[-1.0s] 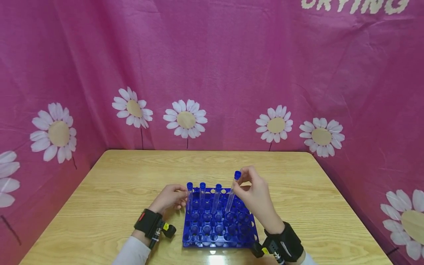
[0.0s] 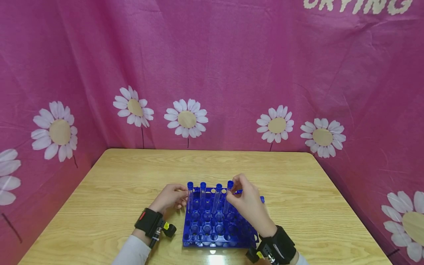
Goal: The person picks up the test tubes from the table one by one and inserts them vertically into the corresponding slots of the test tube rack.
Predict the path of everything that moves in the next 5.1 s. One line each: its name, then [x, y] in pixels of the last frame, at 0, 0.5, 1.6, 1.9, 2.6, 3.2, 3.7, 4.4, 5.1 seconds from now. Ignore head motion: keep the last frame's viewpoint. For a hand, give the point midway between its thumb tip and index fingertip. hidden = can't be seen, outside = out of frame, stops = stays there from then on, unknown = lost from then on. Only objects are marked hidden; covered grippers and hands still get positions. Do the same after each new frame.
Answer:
clear test tube with blue cap: [269, 220] [269, 220] [269, 220] [269, 220] [269, 220] [270, 218] [272, 212] [267, 197] [252, 194]
right hand: [232, 187] [232, 187] [259, 174] [263, 184] [265, 198] [265, 198] [268, 189] [268, 176] [258, 178]

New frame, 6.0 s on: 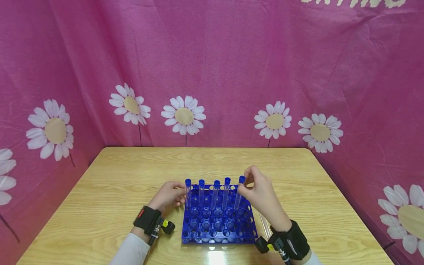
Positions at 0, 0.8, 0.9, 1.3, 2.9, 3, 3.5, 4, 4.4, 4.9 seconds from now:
clear test tube with blue cap: [264, 221] [264, 221] [264, 221] [264, 221] [261, 214] [261, 214] [261, 214] [263, 209] [263, 202] [263, 190]
right hand: [244, 181] [242, 183] [242, 183] [248, 179] [257, 194] [257, 194] [257, 195] [258, 188] [261, 180] [264, 172]

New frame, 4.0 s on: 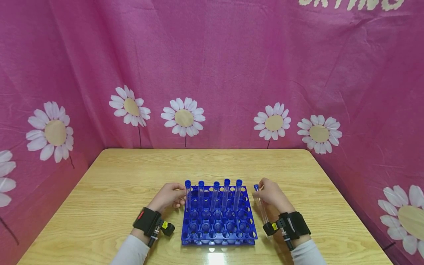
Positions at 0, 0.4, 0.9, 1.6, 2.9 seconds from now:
clear test tube with blue cap: [262, 210] [263, 203] [262, 191] [256, 187] [249, 198]
right hand: [257, 189] [260, 181] [264, 173] [262, 172] [253, 185]

